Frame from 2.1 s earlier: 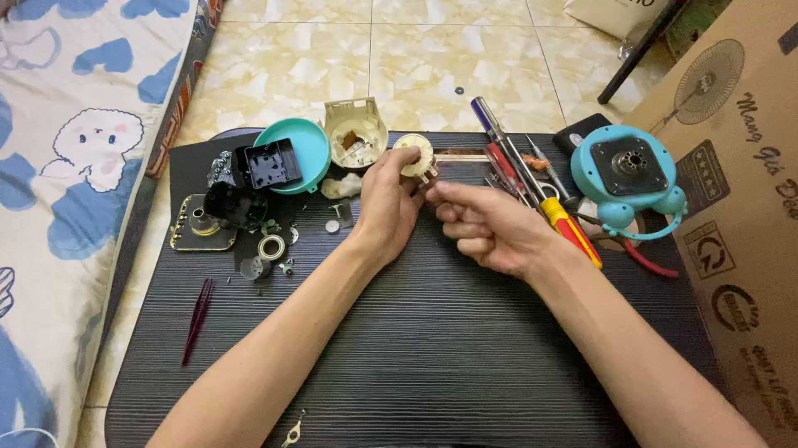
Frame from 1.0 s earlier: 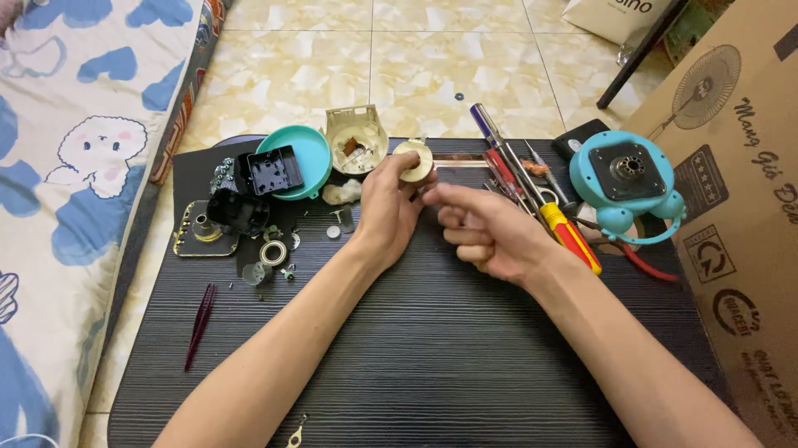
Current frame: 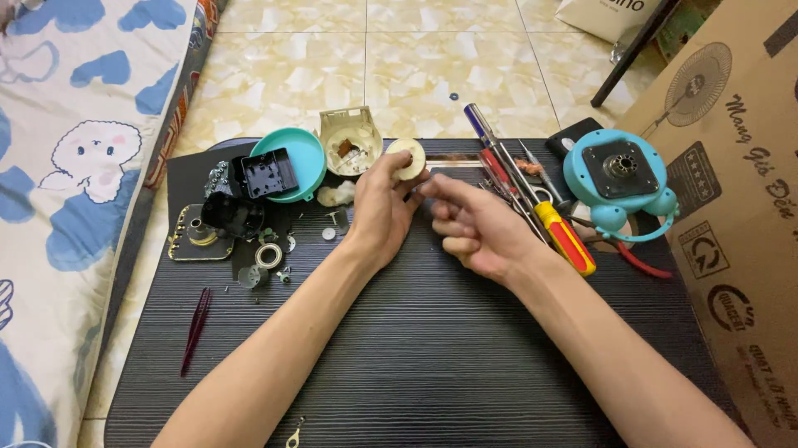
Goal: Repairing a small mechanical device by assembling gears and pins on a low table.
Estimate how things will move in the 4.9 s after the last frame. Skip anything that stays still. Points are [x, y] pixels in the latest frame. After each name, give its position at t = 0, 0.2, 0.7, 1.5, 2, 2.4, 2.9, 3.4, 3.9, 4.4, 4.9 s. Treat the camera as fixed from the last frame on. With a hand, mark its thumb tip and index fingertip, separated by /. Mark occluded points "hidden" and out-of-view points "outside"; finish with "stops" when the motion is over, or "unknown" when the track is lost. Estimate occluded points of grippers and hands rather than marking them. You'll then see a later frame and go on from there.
right hand: [438, 174]/[425, 188] [442, 181]/[432, 187] [499, 138]/[491, 139] [429, 196]/[426, 207] [466, 160]/[453, 156] [437, 182]/[419, 207] [477, 157]/[457, 158] [498, 148]/[489, 149] [431, 187]/[422, 204] [501, 145]/[490, 140] [457, 168]/[445, 173]

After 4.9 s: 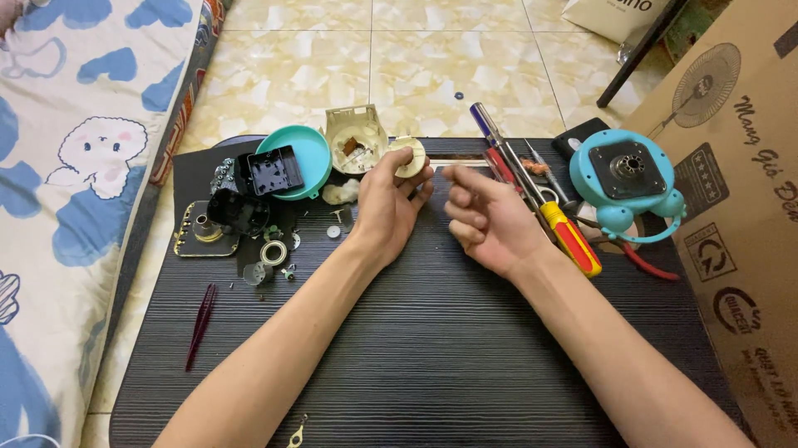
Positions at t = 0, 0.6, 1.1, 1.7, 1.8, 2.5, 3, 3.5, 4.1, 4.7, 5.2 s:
right hand: [459, 166]/[447, 171] [472, 166]/[459, 169] [487, 152]/[478, 165] [467, 159]/[456, 163] [493, 154]/[479, 153] [491, 145]/[481, 146] [484, 149]/[474, 165] [436, 171]/[432, 182] [509, 147]/[501, 153] [435, 189]/[425, 199] [490, 163]/[478, 152]

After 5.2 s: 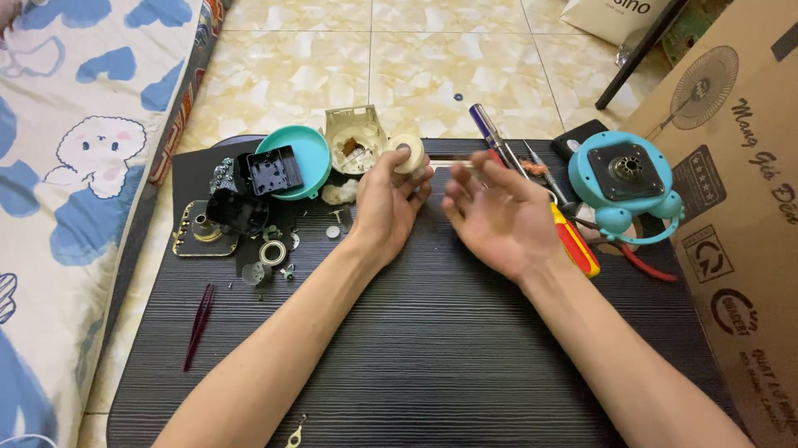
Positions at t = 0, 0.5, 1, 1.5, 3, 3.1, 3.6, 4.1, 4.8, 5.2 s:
right hand: [491, 162]/[479, 151] [460, 168]/[450, 166] [487, 156]/[474, 155] [460, 159]/[451, 163] [479, 158]/[469, 163] [498, 145]/[488, 146] [432, 185]/[425, 197] [507, 139]/[496, 136] [432, 201]/[427, 210] [495, 149]/[484, 145]

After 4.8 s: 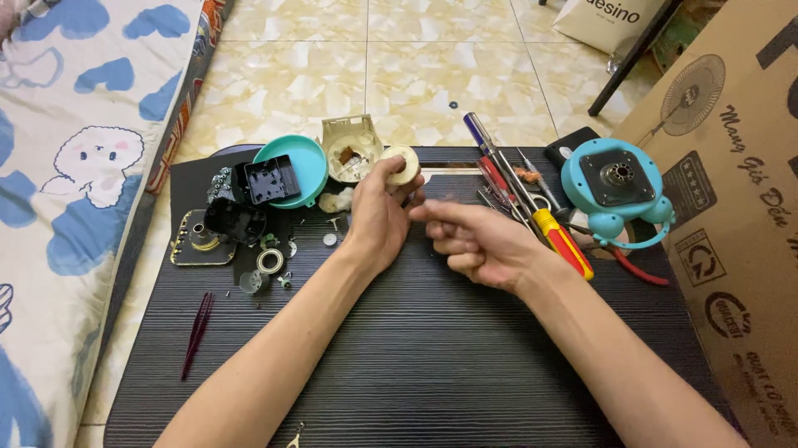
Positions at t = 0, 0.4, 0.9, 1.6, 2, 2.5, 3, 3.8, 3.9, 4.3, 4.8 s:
right hand: [428, 204]/[423, 214] [490, 152]/[479, 149] [431, 188]/[421, 190] [493, 152]/[483, 149] [444, 180]/[434, 183] [444, 188]/[438, 190] [499, 146]/[495, 153] [491, 149]/[478, 147] [497, 143]/[488, 140] [432, 177]/[432, 194] [496, 151]/[487, 148]

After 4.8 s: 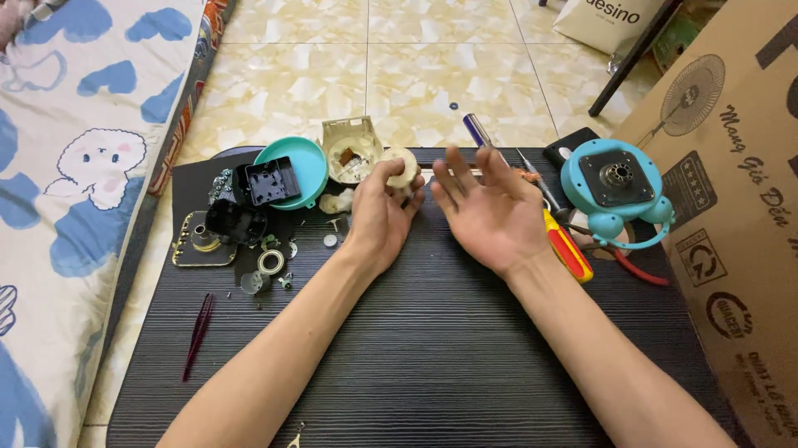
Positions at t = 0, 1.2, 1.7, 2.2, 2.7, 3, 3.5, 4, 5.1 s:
left hand: [400, 157]/[404, 163] [403, 157]/[408, 164] [407, 159]/[406, 158] [399, 156]/[395, 153] [396, 153]/[392, 153] [399, 153]/[393, 155] [411, 160]/[398, 151] stops
right hand: [494, 152]/[485, 149] [444, 179]/[441, 179] [467, 166]/[438, 171] [455, 172]/[434, 171] [431, 207]/[428, 206] [460, 185]/[449, 182] [498, 154]/[491, 155] [435, 203]/[438, 212] [434, 191]/[431, 203]

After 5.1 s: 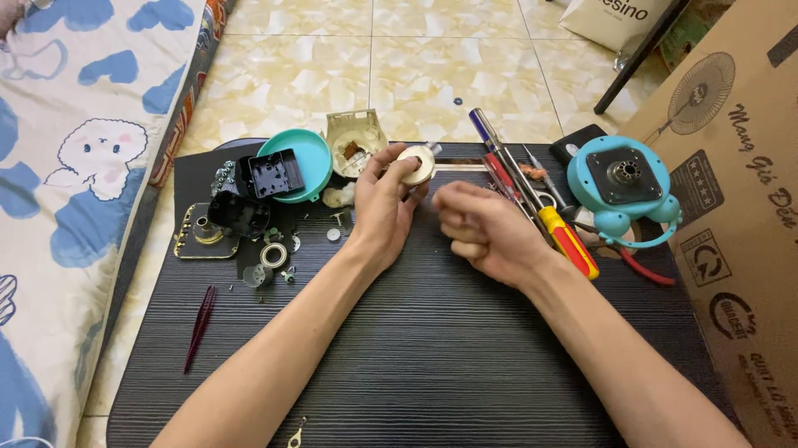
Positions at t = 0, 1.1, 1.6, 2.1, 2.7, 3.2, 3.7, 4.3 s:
right hand: [439, 189]/[436, 201] [463, 166]/[452, 174] [435, 206]/[434, 212] [489, 165]/[473, 162] [449, 174]/[436, 183] [498, 156]/[486, 149] [452, 177]/[441, 182] [506, 150]/[494, 144]

